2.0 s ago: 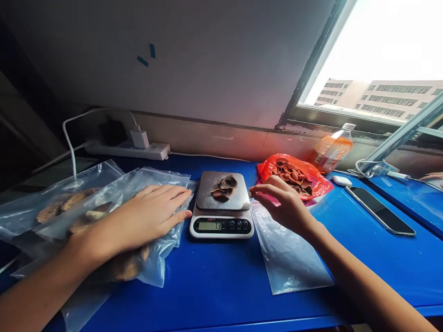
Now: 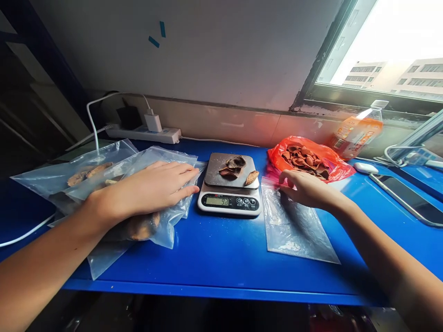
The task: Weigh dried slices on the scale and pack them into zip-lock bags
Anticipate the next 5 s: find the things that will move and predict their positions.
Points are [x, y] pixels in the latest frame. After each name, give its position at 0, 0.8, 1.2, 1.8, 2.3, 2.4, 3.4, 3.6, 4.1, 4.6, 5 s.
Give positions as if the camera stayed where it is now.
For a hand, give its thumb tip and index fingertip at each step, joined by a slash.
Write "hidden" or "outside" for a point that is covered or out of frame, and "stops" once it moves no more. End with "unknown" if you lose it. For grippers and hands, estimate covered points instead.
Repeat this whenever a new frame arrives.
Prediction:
clear zip-lock bag with red seal: [296, 224] [303, 226] [303, 226] [303, 226] [303, 226] [303, 226] [303, 226] [310, 237] [293, 261] [236, 258] [218, 261]
narrow tan dried slice: hidden hidden [310, 158] [311, 158] [276, 166] [265, 172] [242, 172] stops
left hand: [196, 187]/[200, 174] [196, 186]/[200, 174] [194, 186]/[197, 173] [196, 188]/[200, 173] [195, 189]/[199, 174] [195, 189]/[199, 174] [195, 188]/[199, 173] [194, 187]/[198, 173] [202, 173]/[214, 150] [221, 228]/[230, 228] [229, 219]/[229, 216]
right hand: [283, 187]/[284, 190] [322, 162]/[316, 161] [317, 156]/[313, 159] [317, 156]/[314, 154] [286, 165]/[281, 169] [279, 168]/[274, 173] [281, 186]/[278, 186] [279, 192]/[281, 193] [283, 197]/[278, 201] [244, 234]/[241, 236] [240, 225]/[240, 225]

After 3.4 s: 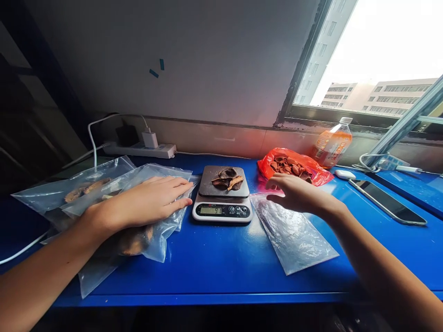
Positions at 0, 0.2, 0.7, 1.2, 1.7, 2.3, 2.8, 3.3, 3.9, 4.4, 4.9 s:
clear zip-lock bag with red seal: [295, 234] [300, 242] [283, 264] [228, 262] [211, 264] [204, 274] [206, 283] [208, 271] [192, 188] [150, 172] [167, 172]
small bunch of dark dried slices: [224, 179] [224, 179] [224, 179] [224, 179] [224, 179] [224, 179] [224, 179] [224, 179] [224, 179] [222, 179] [202, 133]
left hand: [190, 199]/[194, 185] [190, 198]/[194, 185] [197, 183]/[208, 163] [214, 234]/[223, 233] [221, 225]/[221, 221] [223, 227]/[223, 225] [221, 231]/[224, 243] [215, 239]/[225, 248] [207, 202]/[219, 142] [188, 175]/[169, 130] [202, 181]/[179, 139]
right hand: [270, 195]/[268, 194] [269, 201]/[271, 201] [271, 203]/[267, 207] [235, 237]/[232, 238] [231, 229]/[230, 228] [229, 219]/[229, 210] [227, 242]/[231, 232] [229, 260]/[219, 233] [234, 175]/[234, 147] [215, 185]/[218, 182] [190, 98]/[197, 119]

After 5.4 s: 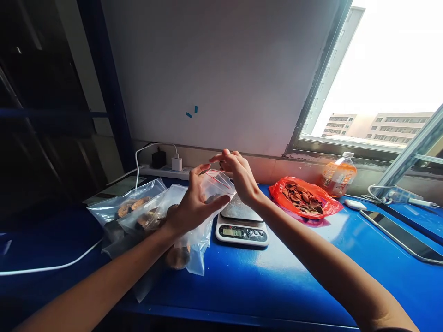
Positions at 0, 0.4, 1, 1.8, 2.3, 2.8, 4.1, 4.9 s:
clear zip-lock bag with red seal: [210, 196] [207, 197] [238, 232] [247, 230] [246, 240] [246, 259] [197, 191] [190, 176]
small bunch of dark dried slices: [218, 185] [204, 198] [237, 242] [245, 250] [247, 265] [246, 276] [201, 217] hidden
left hand: [228, 196]/[209, 168] [226, 194]/[203, 163] [222, 193]/[220, 186] [236, 210]/[231, 194] [226, 200]/[224, 206] [232, 218]/[233, 221] [174, 157]/[171, 158] [210, 196]/[208, 186]
right hand: [223, 150]/[211, 165] [219, 169]/[221, 178] [261, 189]/[265, 187] [273, 187]/[273, 187] [264, 193]/[261, 195] [251, 218]/[241, 204] [321, 188]/[320, 184] [298, 199]/[293, 193]

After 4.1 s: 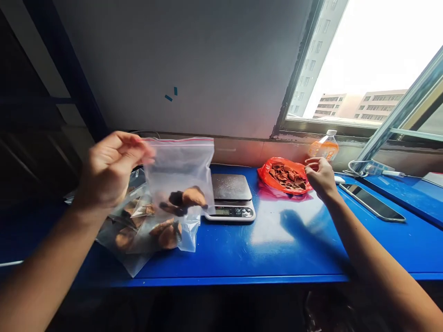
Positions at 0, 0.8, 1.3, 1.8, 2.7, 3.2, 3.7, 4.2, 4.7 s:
clear zip-lock bag with red seal: [180, 177] [174, 163] [178, 173] stops
round tan dried slice: hidden [283, 171] [243, 182] [226, 189] stops
curled brown dried slice: hidden hidden hidden hidden [285, 169] [278, 162] [234, 179] stops
left hand: [146, 142]/[144, 143] [196, 181]/[194, 172] [194, 184]/[194, 181] [191, 185]/[194, 181] [192, 186]/[194, 182] stops
right hand: [303, 166]/[303, 162] [283, 178]/[279, 173] [247, 180]/[243, 176] [279, 163]/[274, 161] [288, 168]/[285, 165] [285, 166]/[279, 164] [256, 175]/[250, 174] [276, 168]/[269, 165] [287, 175]/[282, 173]

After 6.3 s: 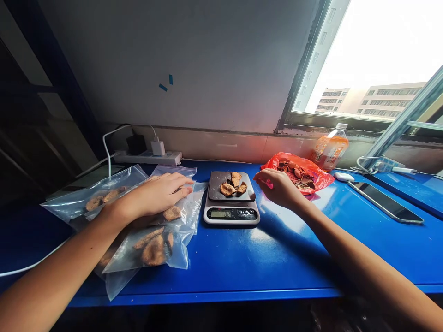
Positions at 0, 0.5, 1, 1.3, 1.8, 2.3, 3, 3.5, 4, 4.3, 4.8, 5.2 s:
round tan dried slice: [227, 189] [227, 189] [227, 189] [227, 189] [227, 189] [227, 189] [241, 181] [288, 172] hidden hidden hidden hidden
left hand: [190, 188]/[193, 183] [191, 189]/[194, 184] [190, 189]/[194, 183] [186, 178]/[189, 174] [193, 212]/[200, 193] [188, 187]/[180, 177] [170, 192]/[180, 181] [184, 192]/[191, 178] [182, 200]/[189, 183] [171, 182]/[169, 171] [184, 175]/[176, 157] [173, 174]/[170, 160]
right hand: [259, 182]/[254, 184] [285, 170]/[280, 170] [280, 173]/[279, 175] [281, 177]/[280, 177] [320, 150]/[320, 151] [264, 168]/[266, 162] [243, 176]/[243, 179] [278, 169]/[280, 175] [218, 194]/[224, 190] [265, 206]/[273, 208] [232, 192]/[238, 191] [228, 203]/[237, 202]

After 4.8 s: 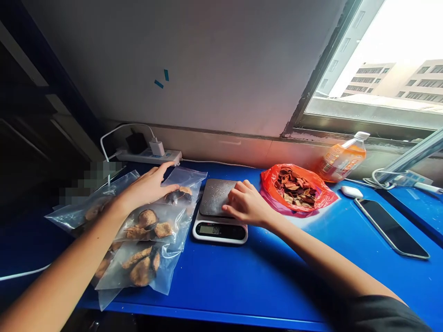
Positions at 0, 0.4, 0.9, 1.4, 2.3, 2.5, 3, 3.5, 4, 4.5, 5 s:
clear zip-lock bag with red seal: [184, 187] [184, 187] [184, 187] [184, 187] [216, 233] [218, 228] [209, 245] [210, 251] [207, 262] [206, 258] [203, 253]
small bunch of dark dried slices: [179, 195] [179, 195] [179, 195] [179, 195] [207, 252] [207, 245] [206, 277] [208, 275] [197, 272] [186, 269] [175, 266]
left hand: [179, 184]/[173, 162] [168, 184]/[166, 167] [164, 183]/[165, 176] [164, 189]/[165, 177] [183, 225]/[192, 216] [181, 227]/[184, 217] [231, 233]/[231, 240] [221, 230]/[224, 245] [224, 240]/[223, 249] [229, 245]/[227, 252] [239, 249]/[237, 259]
right hand: [223, 210]/[231, 206] [217, 223]/[227, 221] [247, 222]/[251, 226] [244, 222]/[251, 225] [252, 215]/[242, 213] [249, 218]/[244, 225] [239, 250]/[226, 243] [236, 258]/[230, 260] [223, 267]/[234, 263] [233, 257]/[240, 250] [239, 259]/[232, 225]

